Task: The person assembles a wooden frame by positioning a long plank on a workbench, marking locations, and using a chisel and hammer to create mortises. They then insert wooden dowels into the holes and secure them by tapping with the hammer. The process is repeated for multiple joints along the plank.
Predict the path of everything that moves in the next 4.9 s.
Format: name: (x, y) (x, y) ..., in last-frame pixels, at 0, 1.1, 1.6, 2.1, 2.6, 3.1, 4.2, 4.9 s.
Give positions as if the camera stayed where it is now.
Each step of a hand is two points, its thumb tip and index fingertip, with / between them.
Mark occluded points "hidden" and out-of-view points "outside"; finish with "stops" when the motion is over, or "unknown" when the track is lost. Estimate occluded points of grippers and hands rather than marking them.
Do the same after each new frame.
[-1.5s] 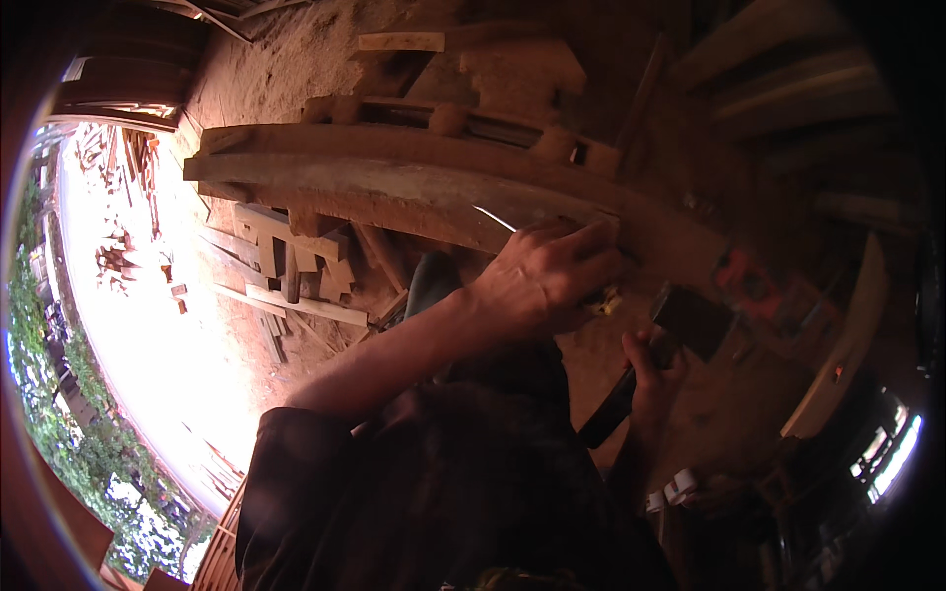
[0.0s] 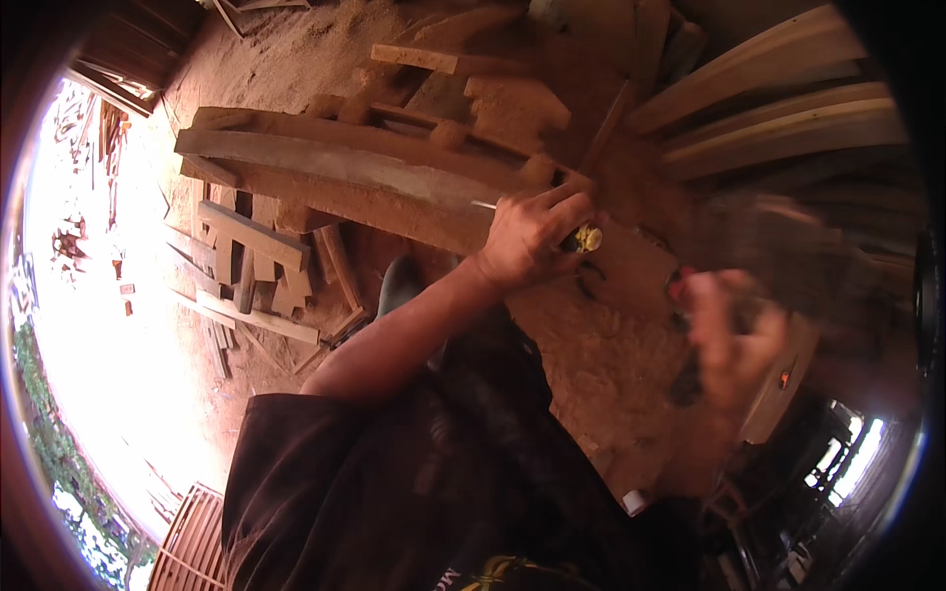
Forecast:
chisel with yellow and black handle: (547, 225) (516, 184) (404, 151) (419, 164) (359, 146) (441, 148) (374, 233) (338, 205)
hatchet-style hammer with dark handle: (746, 303) (625, 353) (622, 333) (627, 311) (460, 145) (464, 105) (563, 228) (552, 237)
left hand: (592, 236)/(587, 220) (539, 212)/(536, 191) (412, 108)/(404, 135) (434, 134)/(426, 153) (402, 120)/(399, 109) (456, 138)/(449, 135) (349, 206)/(370, 222) (357, 183)/(340, 187)
right hand: (727, 295)/(738, 285) (598, 347)/(609, 347) (587, 330)/(601, 327) (588, 315)/(604, 301) (438, 165)/(453, 150) (525, 166)/(535, 146) (536, 242)/(546, 227) (523, 244)/(538, 240)

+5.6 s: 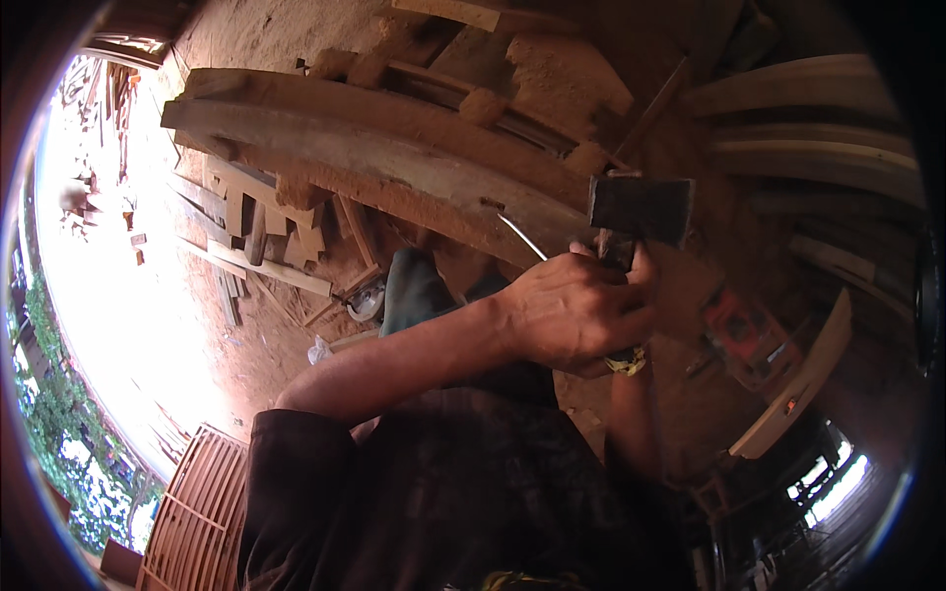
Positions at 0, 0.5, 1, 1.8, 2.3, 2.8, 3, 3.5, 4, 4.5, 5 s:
chisel with yellow and black handle: (573, 298) (573, 275) (559, 260) (417, 176) (431, 172) (441, 182) (434, 178) (751, 215) (661, 177) (677, 225) (612, 171)
hatchet-style hammer with dark handle: (621, 248) (652, 270) (686, 343) (645, 357) (629, 357) (709, 372) (793, 579) hidden (776, 253) (701, 278) (690, 292)
left hand: (601, 343)/(634, 323) (611, 311)/(630, 281) (602, 304)/(615, 276) (498, 140)/(455, 175) (511, 163)/(461, 186) (517, 190)/(477, 195) (495, 195)/(454, 198) (771, 242)/(748, 235) (694, 209)/(676, 194) (725, 230)/(697, 227) (662, 161)/(638, 168)
right hand: (584, 252)/(600, 244) (629, 260)/(629, 259) (651, 329)/(669, 320) (608, 353)/(625, 348) (591, 352)/(608, 346) (665, 348)/(682, 351) unknown

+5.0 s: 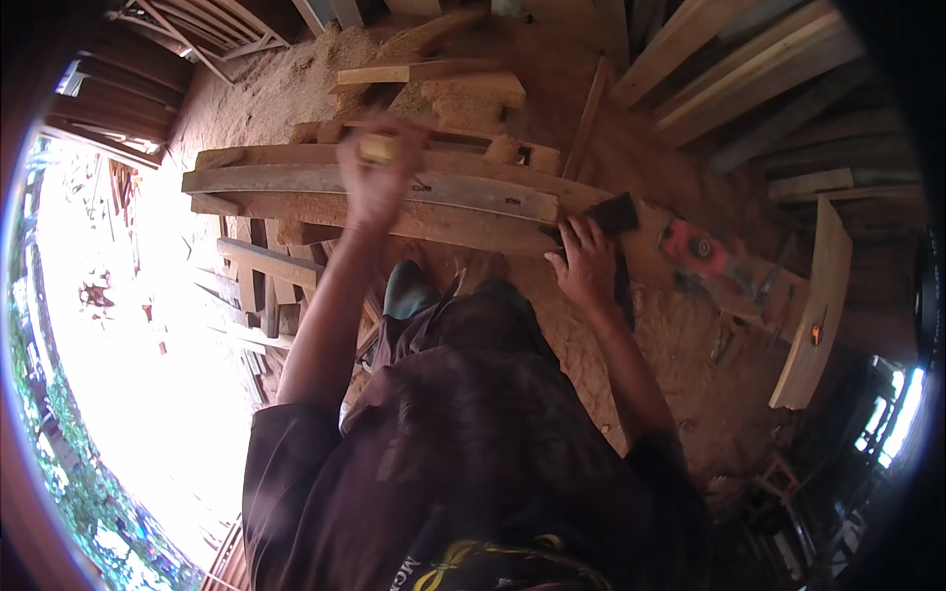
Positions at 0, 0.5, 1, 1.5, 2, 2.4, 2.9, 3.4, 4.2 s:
chisel with yellow and black handle: (387, 158) (244, 190) (399, 242) (358, 239) (341, 189) (293, 215) (292, 220) (283, 222) (299, 292)
black metal pincers: (557, 238) (575, 235) (425, 247) (429, 257) (386, 253) (379, 227) (383, 226) (369, 258) hidden
left hand: (420, 134)/(411, 148) (249, 145)/(254, 168) (433, 246)/(437, 239) (405, 228)/(396, 201) (398, 181)/(392, 156) (333, 198)/(324, 178) (333, 221)/(322, 183) (327, 223)/(318, 186) (323, 295)/(321, 279)
right hand: (556, 246)/(568, 221) (574, 234)/(570, 225) (442, 257)/(434, 250) (423, 268)/(434, 265) (406, 240)/(395, 255) (407, 220)/(386, 237) (400, 225)/(390, 251) (377, 261)/(384, 261) (510, 275)/(523, 272)

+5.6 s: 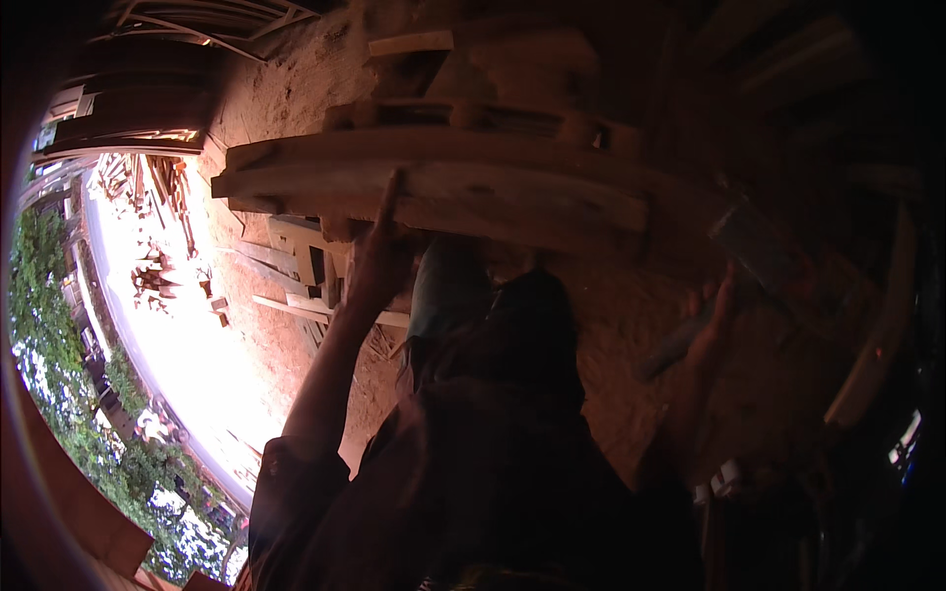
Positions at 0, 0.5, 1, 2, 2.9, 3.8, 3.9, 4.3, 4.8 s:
chisel with yellow and black handle: (377, 266) (286, 235) (291, 235) (265, 238) (264, 235) (264, 235) (267, 235) hidden hidden
hatchet-style hammer with dark handle: (732, 284) (432, 209) (378, 221) (385, 243) (385, 241) (422, 251) (412, 249) (537, 275) (477, 250)
left hand: (412, 245)/(387, 177) (318, 215)/(291, 161) (326, 219)/(297, 161) (287, 227)/(252, 180) stops
right hand: (728, 277)/(720, 269) (412, 240)/(441, 228) (361, 245)/(390, 227) (366, 263)/(392, 238) (366, 257)/(395, 247) (389, 265)/(417, 256) (382, 263)/(409, 250) (503, 271)/(536, 272) (444, 255)/(476, 257)

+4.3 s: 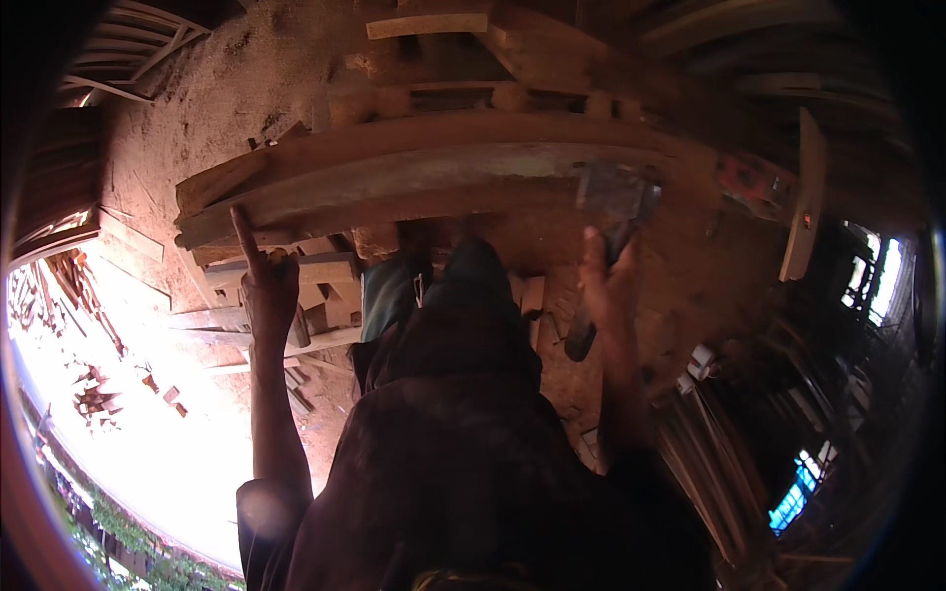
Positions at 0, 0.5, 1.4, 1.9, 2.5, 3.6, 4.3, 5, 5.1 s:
chisel with yellow and black handle: hidden hidden hidden (337, 282) (564, 224) (560, 184) (545, 151) (532, 173) (532, 172)
hatchet-style hammer with dark handle: (613, 229) (563, 220) (511, 227) (540, 208) (672, 231) (733, 223) (755, 162) (686, 231) (683, 233)
left hand: (288, 261)/(231, 215) (286, 260)/(230, 215) (289, 256)/(231, 215) (366, 258)/(342, 233) (607, 241)/(619, 221) (610, 180)/(604, 175) (598, 144)/(584, 128) (569, 186)/(570, 164) (568, 188)/(571, 165)
right hand: (588, 233)/(600, 228) (538, 232)/(553, 227) (485, 253)/(499, 234) (529, 236)/(525, 228) (650, 249)/(652, 247) (698, 219)/(705, 216) (731, 169)/(734, 166) (656, 228)/(663, 231) (653, 231)/(661, 234)

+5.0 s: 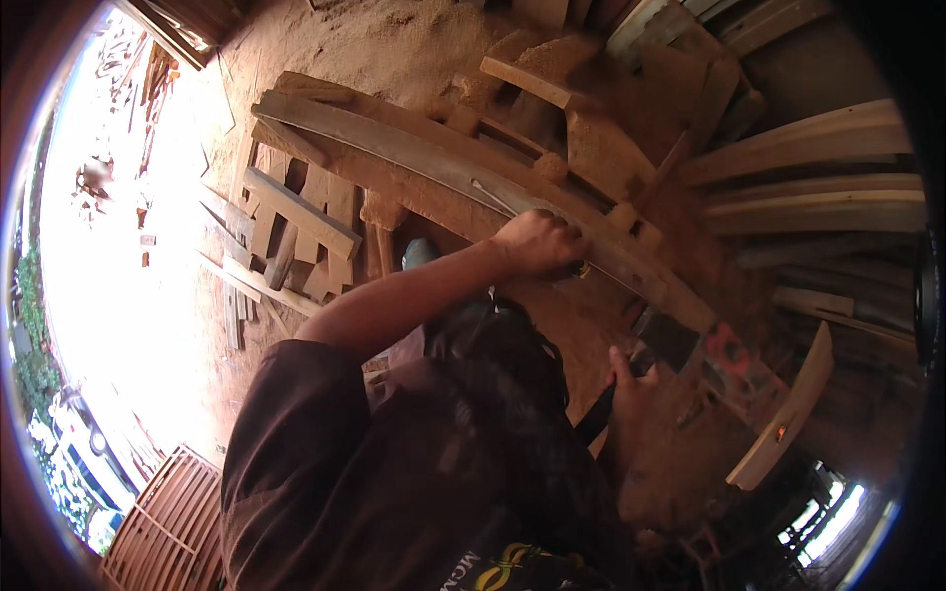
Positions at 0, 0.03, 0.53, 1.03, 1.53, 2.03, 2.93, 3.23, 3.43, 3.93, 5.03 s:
chisel with yellow and black handle: (535, 235) (536, 234) (398, 129) (421, 130) (430, 106) (437, 108) (381, 134) (369, 145) (365, 160) (430, 206) (503, 241)
hatchet-style hammer with dark handle: (647, 358) (644, 359) (649, 337) (646, 305) hidden outside (621, 257) (618, 258) (615, 256) (666, 308) (701, 347)
left hand: (561, 263)/(572, 244) (559, 264)/(572, 245) (424, 80)/(409, 111) (455, 90)/(444, 117) (469, 87)/(463, 101) (470, 93)/(463, 105) (372, 95)/(374, 110) (358, 114)/(324, 122) (357, 139)/(339, 143) (464, 196)/(437, 157) (536, 261)/(542, 237)
right hand: (620, 341)/(626, 349) (616, 343)/(622, 351) (617, 326)/(629, 331) (615, 297)/(631, 298) outside outside (591, 265)/(603, 265) (588, 266)/(601, 264) (586, 263)/(599, 261) (640, 300)/(649, 298) (670, 317)/(677, 326)

